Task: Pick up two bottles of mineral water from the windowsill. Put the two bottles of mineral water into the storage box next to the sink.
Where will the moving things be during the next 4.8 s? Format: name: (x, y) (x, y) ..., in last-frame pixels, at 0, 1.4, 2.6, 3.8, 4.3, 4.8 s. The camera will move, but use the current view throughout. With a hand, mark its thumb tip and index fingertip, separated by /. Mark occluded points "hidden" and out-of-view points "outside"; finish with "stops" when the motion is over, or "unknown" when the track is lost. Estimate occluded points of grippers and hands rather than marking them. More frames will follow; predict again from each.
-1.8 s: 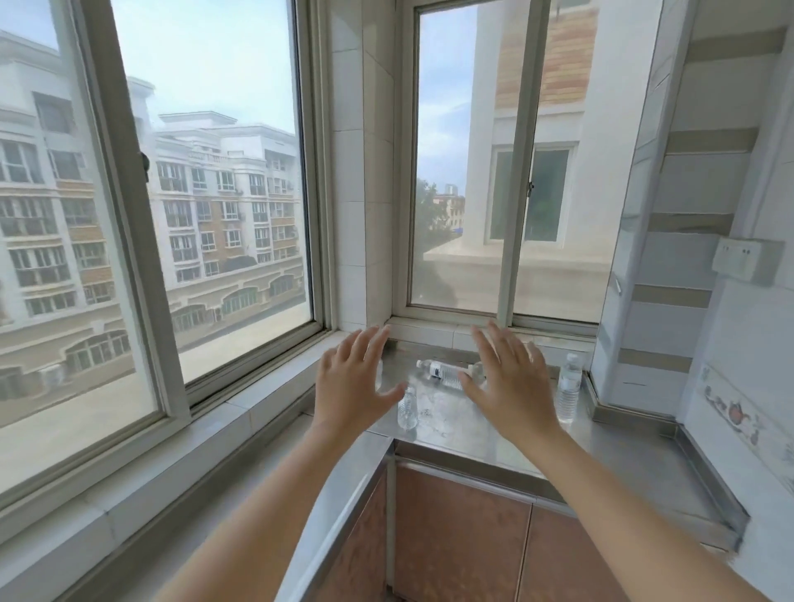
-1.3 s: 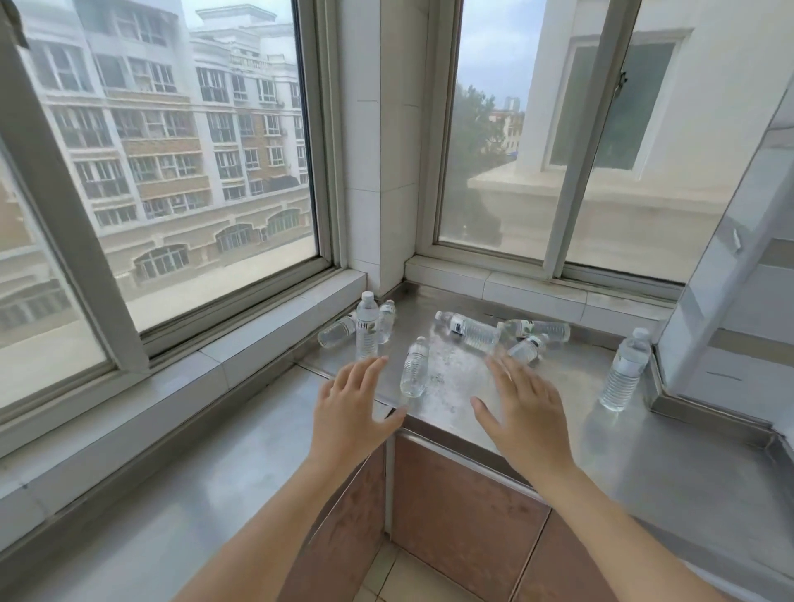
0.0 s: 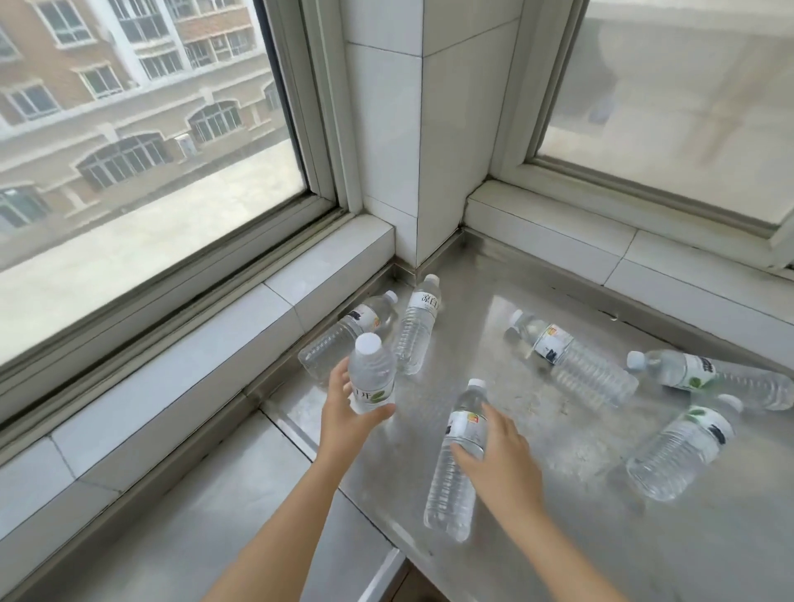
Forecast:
clear water bottle with white cap: (371, 377) (288, 516) hidden hidden hidden hidden
clear water bottle with white cap: (457, 462) (403, 475) hidden hidden hidden hidden
left hand: (396, 410)/(360, 360) (335, 526)/(243, 486) unknown
right hand: (454, 440)/(483, 399) (387, 486)/(419, 393) unknown

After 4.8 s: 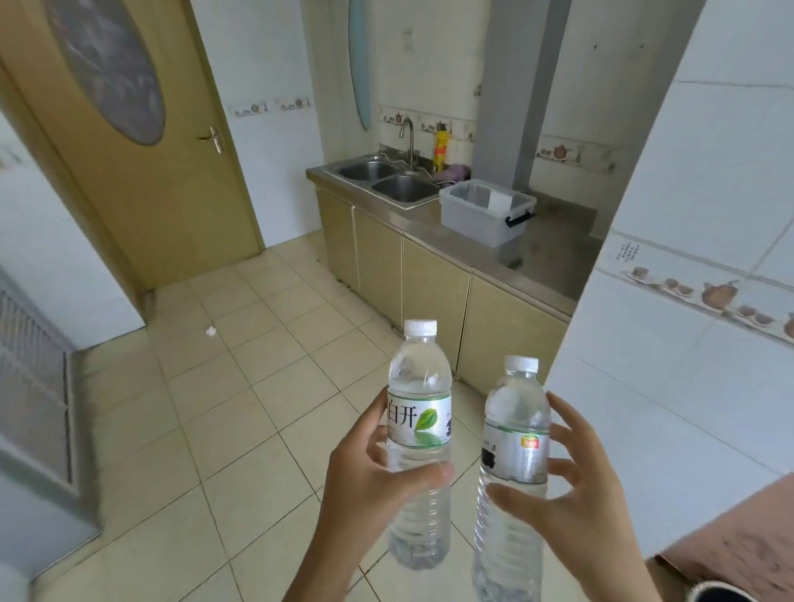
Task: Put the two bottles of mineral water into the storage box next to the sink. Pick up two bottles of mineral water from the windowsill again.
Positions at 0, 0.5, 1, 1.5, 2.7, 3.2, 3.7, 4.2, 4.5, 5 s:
clear water bottle with white cap: (419, 444) (402, 275) (413, 195) (461, 173) (510, 194) (512, 194) (509, 192) (509, 192) (509, 192) hidden
clear water bottle with white cap: (514, 482) (467, 294) (463, 222) (489, 191) (528, 196) (527, 192) (524, 196) (524, 196) (524, 196) hidden
left hand: (452, 483)/(426, 404) (420, 286)/(397, 253) (425, 207)/(416, 179) (467, 179)/(460, 162) (511, 206)/(512, 186) (512, 204)/(512, 189) (506, 178)/(511, 170) (510, 186)/(523, 184) (511, 210)/(531, 205) (487, 275)/(517, 281)
right hand: (488, 503)/(544, 400) (450, 295)/(479, 239) (448, 218)/(471, 182) (478, 185)/(502, 159) (516, 192)/(534, 181) (518, 192)/(536, 175) (519, 180)/(528, 177) (509, 185)/(530, 190) (502, 207)/(525, 217) (469, 265)/(489, 286)

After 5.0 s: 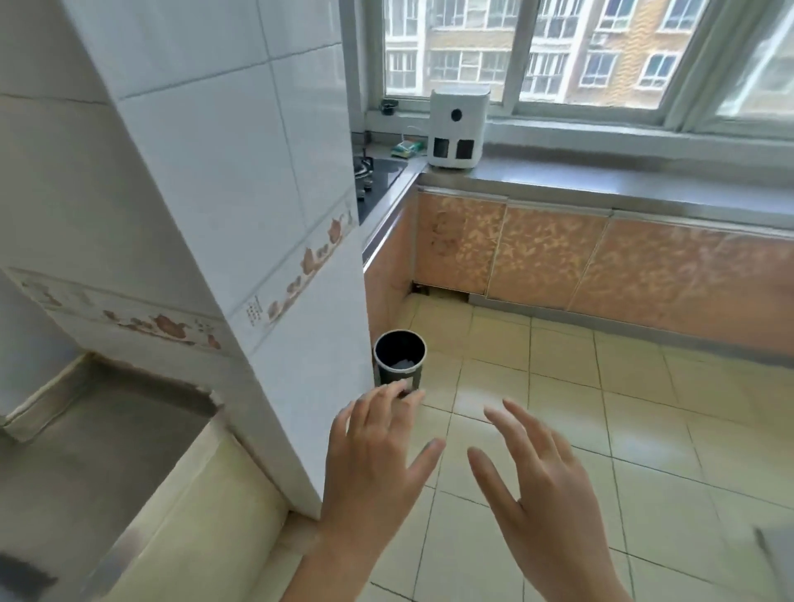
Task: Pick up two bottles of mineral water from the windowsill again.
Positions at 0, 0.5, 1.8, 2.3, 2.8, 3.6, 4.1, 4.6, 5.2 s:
left hand: (440, 439)/(419, 399) (581, 325)/(568, 305) outside outside outside outside outside outside outside
right hand: (476, 456)/(484, 417) (601, 332)/(614, 321) outside outside outside outside outside outside outside

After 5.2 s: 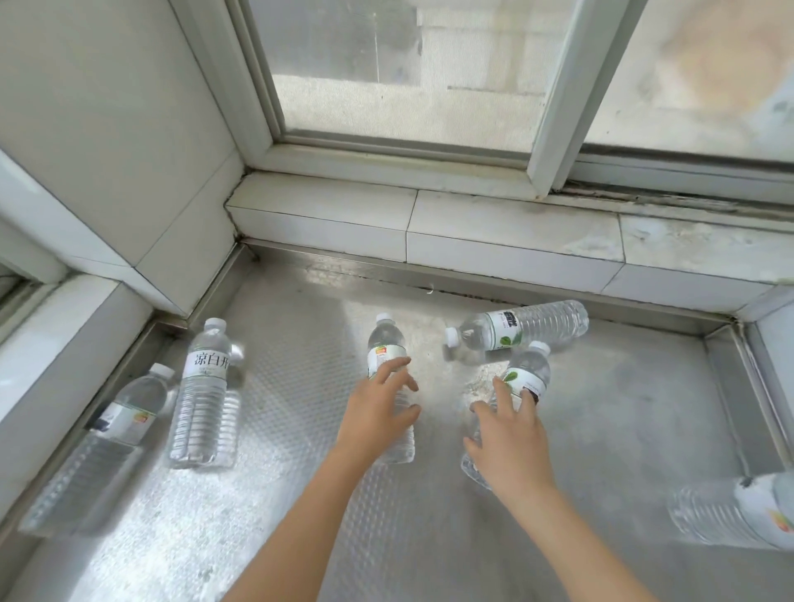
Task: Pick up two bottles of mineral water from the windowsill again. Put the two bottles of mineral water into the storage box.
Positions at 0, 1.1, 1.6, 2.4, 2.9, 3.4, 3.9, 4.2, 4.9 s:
clear water bottle with white cap: (390, 387) (401, 398) (443, 437) outside hidden hidden hidden hidden hidden
clear water bottle with white cap: (509, 410) (512, 427) (563, 460) outside hidden hidden hidden hidden hidden
left hand: (418, 405)/(413, 387) (428, 404)/(387, 350) (489, 463)/(427, 371) outside unknown
right hand: (469, 450)/(479, 425) (496, 430)/(546, 381) (546, 487)/(612, 397) outside unknown

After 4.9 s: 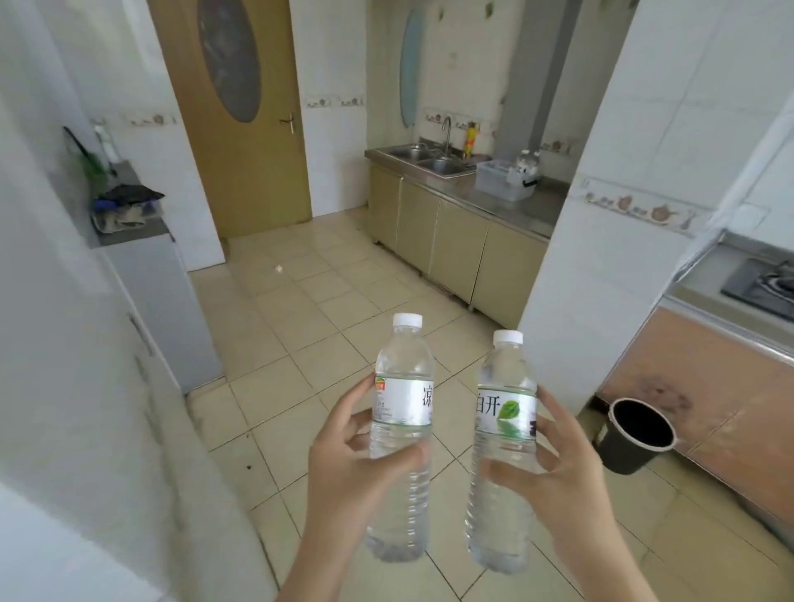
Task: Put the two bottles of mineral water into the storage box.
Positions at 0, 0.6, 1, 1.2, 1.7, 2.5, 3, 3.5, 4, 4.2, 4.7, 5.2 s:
clear water bottle with white cap: (402, 438) (466, 277) (480, 219) (472, 204) (461, 168) (492, 145) (505, 132) (516, 142) (516, 158) (517, 161) (516, 161) (515, 145)
clear water bottle with white cap: (502, 452) (516, 295) (517, 233) (504, 215) (487, 180) (509, 153) (515, 143) (523, 147) (525, 158) (525, 159) (523, 156) (524, 145)
left hand: (434, 458)/(386, 379) (481, 286)/(457, 250) (491, 225)/(469, 201) (482, 211)/(466, 188) (468, 175)/(459, 156) (498, 149)/(488, 138) (510, 139)/(507, 129) (517, 151)/(517, 144) (516, 167)/(514, 161) (516, 171)/(514, 164) (517, 170)/(517, 162) (522, 152)/(528, 152)
right hand: (478, 474)/(529, 388) (503, 307)/(534, 264) (508, 247)/(527, 212) (497, 228)/(513, 198) (481, 190)/(496, 169) (504, 159)/(516, 146) (509, 151)/(526, 139) (517, 156)/(535, 147) (519, 169)/(532, 163) (519, 169)/(534, 163) (523, 165)/(533, 161) (526, 159)/(534, 159)

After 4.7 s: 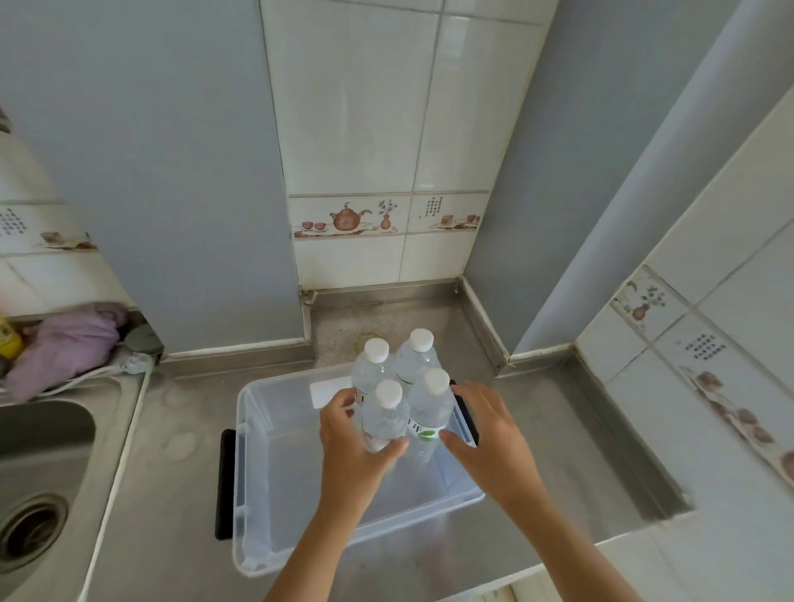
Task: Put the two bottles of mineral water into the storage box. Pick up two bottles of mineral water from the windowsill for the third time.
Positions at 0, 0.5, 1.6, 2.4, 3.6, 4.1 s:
clear water bottle with white cap: (383, 420) (400, 426) hidden hidden hidden hidden
clear water bottle with white cap: (428, 413) (446, 408) hidden hidden hidden hidden
left hand: (410, 441)/(360, 394) (515, 485)/(495, 432) unknown
right hand: (437, 430)/(449, 386) (574, 512)/(570, 468) unknown

